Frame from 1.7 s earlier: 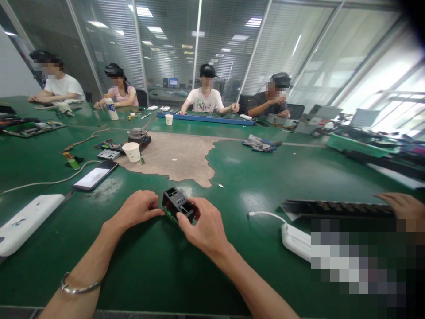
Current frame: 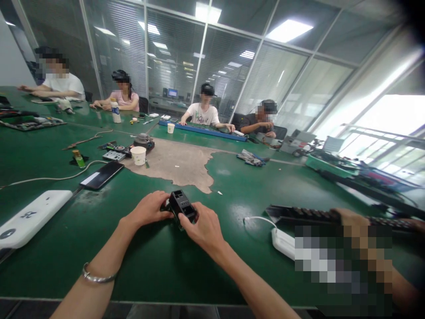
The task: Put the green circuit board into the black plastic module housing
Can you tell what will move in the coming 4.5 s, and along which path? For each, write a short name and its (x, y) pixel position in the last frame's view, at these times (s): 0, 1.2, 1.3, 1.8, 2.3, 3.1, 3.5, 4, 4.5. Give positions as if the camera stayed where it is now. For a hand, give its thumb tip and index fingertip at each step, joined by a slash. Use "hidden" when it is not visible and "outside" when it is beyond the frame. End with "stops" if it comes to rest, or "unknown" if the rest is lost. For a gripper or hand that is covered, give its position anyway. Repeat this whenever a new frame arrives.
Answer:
black plastic module housing: (182, 206) (190, 204) (188, 205) (183, 208) (183, 209) (203, 197) (201, 205) (204, 199) (189, 205)
right hand: (186, 214)/(191, 212) (192, 217)/(194, 210) (189, 216)/(192, 210) (184, 221)/(189, 209) (180, 221)/(186, 210) (206, 205)/(208, 202) (201, 215)/(209, 207) (207, 206)/(208, 196) (190, 217)/(195, 197)

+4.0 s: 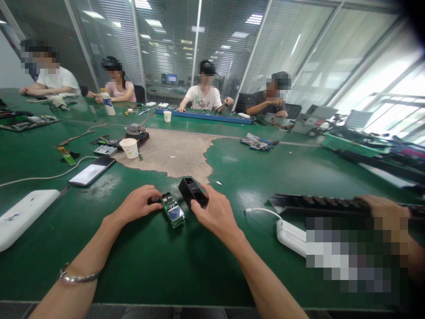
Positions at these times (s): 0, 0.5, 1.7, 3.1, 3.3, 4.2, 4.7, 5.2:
black plastic module housing: (193, 192) (173, 201) (168, 211) (182, 199) (181, 200) (184, 200) (173, 216) (173, 221)
green circuit board: (173, 210) (169, 215) hidden (174, 221) (174, 221) (174, 221) hidden hidden
left hand: (163, 205)/(162, 200) (162, 206)/(158, 203) (160, 206)/(153, 204) stops
right hand: (195, 201)/(198, 189) (174, 215)/(180, 191) (167, 225)/(172, 199) (188, 209)/(190, 192) (189, 211)/(190, 200) (192, 208)/(191, 202) (171, 231)/(178, 210) (173, 240)/(181, 217)

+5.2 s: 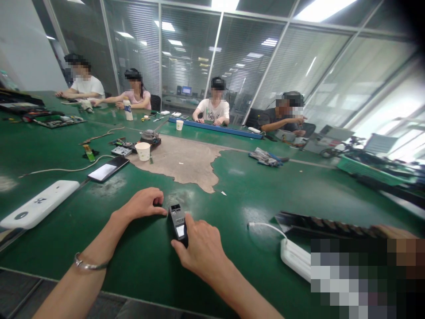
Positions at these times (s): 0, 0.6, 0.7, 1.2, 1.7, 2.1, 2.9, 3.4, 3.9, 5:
black plastic module housing: (178, 223) (177, 212) (176, 212) (197, 194) (191, 204) (189, 197) (176, 208) (176, 211) (190, 193) (177, 206)
right hand: (177, 242)/(185, 221) (180, 224)/(184, 215) (178, 224)/(183, 214) (198, 202)/(201, 195) (196, 215)/(201, 204) (194, 205)/(195, 195) (181, 220)/(184, 205) (178, 223)/(183, 212) (191, 205)/(194, 193) (180, 218)/(184, 206)

